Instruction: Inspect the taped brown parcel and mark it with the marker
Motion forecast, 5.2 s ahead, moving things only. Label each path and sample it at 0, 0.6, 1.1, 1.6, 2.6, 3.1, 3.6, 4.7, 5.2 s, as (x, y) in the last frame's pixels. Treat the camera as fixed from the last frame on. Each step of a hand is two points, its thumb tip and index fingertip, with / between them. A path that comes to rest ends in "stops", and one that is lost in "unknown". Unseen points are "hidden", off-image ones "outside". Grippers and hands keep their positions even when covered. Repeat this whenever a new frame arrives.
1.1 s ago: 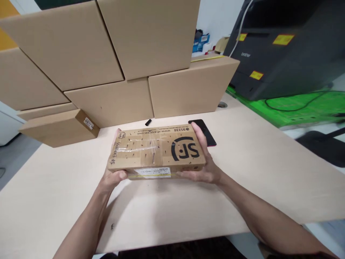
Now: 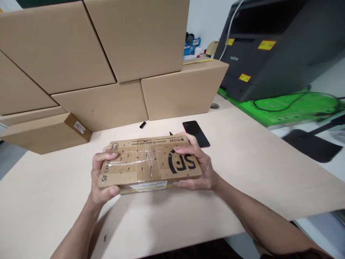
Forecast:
brown parcel with yellow tape: (150, 164) (156, 162) (167, 157) (169, 150) (161, 152) (174, 143) (168, 166) (155, 173) (157, 165)
left hand: (119, 189)/(114, 158) (133, 185)/(116, 139) (139, 184)/(140, 154) (140, 174)/(133, 144) (125, 151)/(127, 145) (126, 148)/(136, 164) (129, 199)/(128, 143) (104, 150)/(116, 145) (117, 165)/(117, 139)
right hand: (175, 189)/(175, 153) (184, 172)/(183, 145) (196, 150)/(194, 131) (197, 135)/(190, 128) (186, 144)/(187, 124) (182, 180)/(183, 141) (186, 170)/(179, 144) (175, 160)/(171, 164) (177, 167)/(170, 146)

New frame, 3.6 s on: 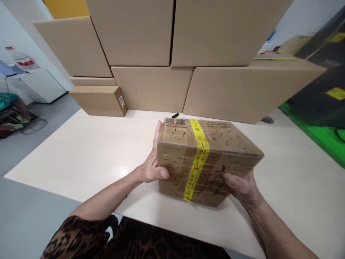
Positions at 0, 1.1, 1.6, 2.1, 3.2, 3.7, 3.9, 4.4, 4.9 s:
brown parcel with yellow tape: (204, 160) (184, 161) (188, 155) (191, 137) (193, 131) (199, 137) (196, 137) (183, 129) (182, 125)
left hand: (166, 172)/(166, 125) (147, 124)/(153, 123) (157, 141)/(156, 118) (154, 146)/(156, 112) (161, 142)/(158, 116) (169, 147)/(162, 119) (170, 142)/(164, 121) (158, 130)/(161, 126) (157, 130)/(160, 122)
right hand: (223, 171)/(217, 143) (208, 157)/(198, 159) (209, 164)/(202, 142) (197, 170)/(229, 137) (214, 151)/(228, 129) (217, 145)/(211, 133) (213, 147)/(206, 135) (208, 156)/(205, 131) (219, 150)/(213, 126)

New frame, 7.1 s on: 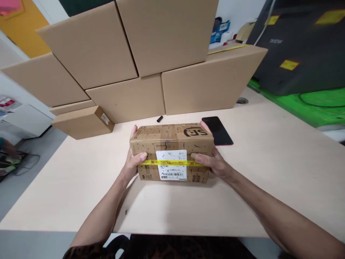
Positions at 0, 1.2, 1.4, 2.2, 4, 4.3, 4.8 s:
brown parcel with yellow tape: (172, 153) (177, 158) (182, 156) (183, 146) (181, 142) (176, 148) (179, 158)
left hand: (145, 152)/(140, 130) (143, 165)/(143, 135) (154, 158)/(147, 131) (153, 149)/(155, 132) (162, 181)/(140, 144) (149, 170)/(140, 143) (148, 167)/(146, 143)
right hand: (193, 157)/(194, 122) (198, 162)/(200, 139) (203, 146)/(205, 129) (201, 137)/(204, 124) (206, 134)/(199, 133) (223, 143)/(200, 121) (202, 165)/(199, 146)

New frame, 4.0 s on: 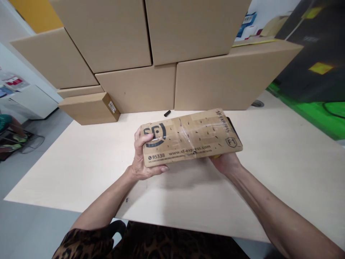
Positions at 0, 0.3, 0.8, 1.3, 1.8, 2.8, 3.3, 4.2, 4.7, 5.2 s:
brown parcel with yellow tape: (190, 138) (185, 143) (188, 154) (188, 152) (186, 144) (183, 134) (188, 130) (185, 140) (181, 141) (187, 134)
left hand: (167, 175)/(149, 135) (156, 163)/(148, 134) (155, 159)/(154, 135) (158, 150)/(148, 121) (160, 140)/(156, 124) (153, 138)/(156, 123) (150, 137)/(156, 123) (140, 125)/(157, 134) (142, 126)/(150, 129) unknown
right hand: (217, 132)/(208, 131) (238, 144)/(214, 119) (212, 163)/(211, 144) (217, 139)/(216, 121) (209, 137)/(210, 121) (210, 132)/(201, 131) (212, 136)/(202, 124) (222, 140)/(210, 119) (209, 155)/(212, 115) (213, 154)/(228, 114)

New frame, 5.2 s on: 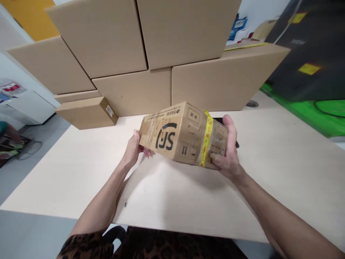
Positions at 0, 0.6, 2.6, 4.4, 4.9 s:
brown parcel with yellow tape: (184, 136) (180, 130) (166, 132) (166, 151) (172, 136)
right hand: (210, 155)/(223, 115) (222, 130)/(206, 119) (200, 132)/(194, 146) (203, 178)/(189, 137) (204, 143)/(188, 140)

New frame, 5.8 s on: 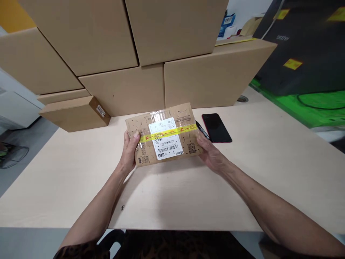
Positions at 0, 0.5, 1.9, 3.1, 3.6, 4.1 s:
brown parcel with yellow tape: (163, 135) (167, 135) (172, 148) (163, 137) (175, 138) (177, 125)
left hand: (138, 132)/(137, 129) (141, 136)/(138, 129) (136, 143)/(145, 126) (144, 141)/(148, 127) (139, 137)/(146, 125) (150, 144)/(146, 124)
right hand: (194, 136)/(186, 128) (196, 135)/(190, 126) (206, 138)/(196, 121) (193, 143)/(184, 132) (195, 140)/(189, 130) (197, 140)/(193, 125)

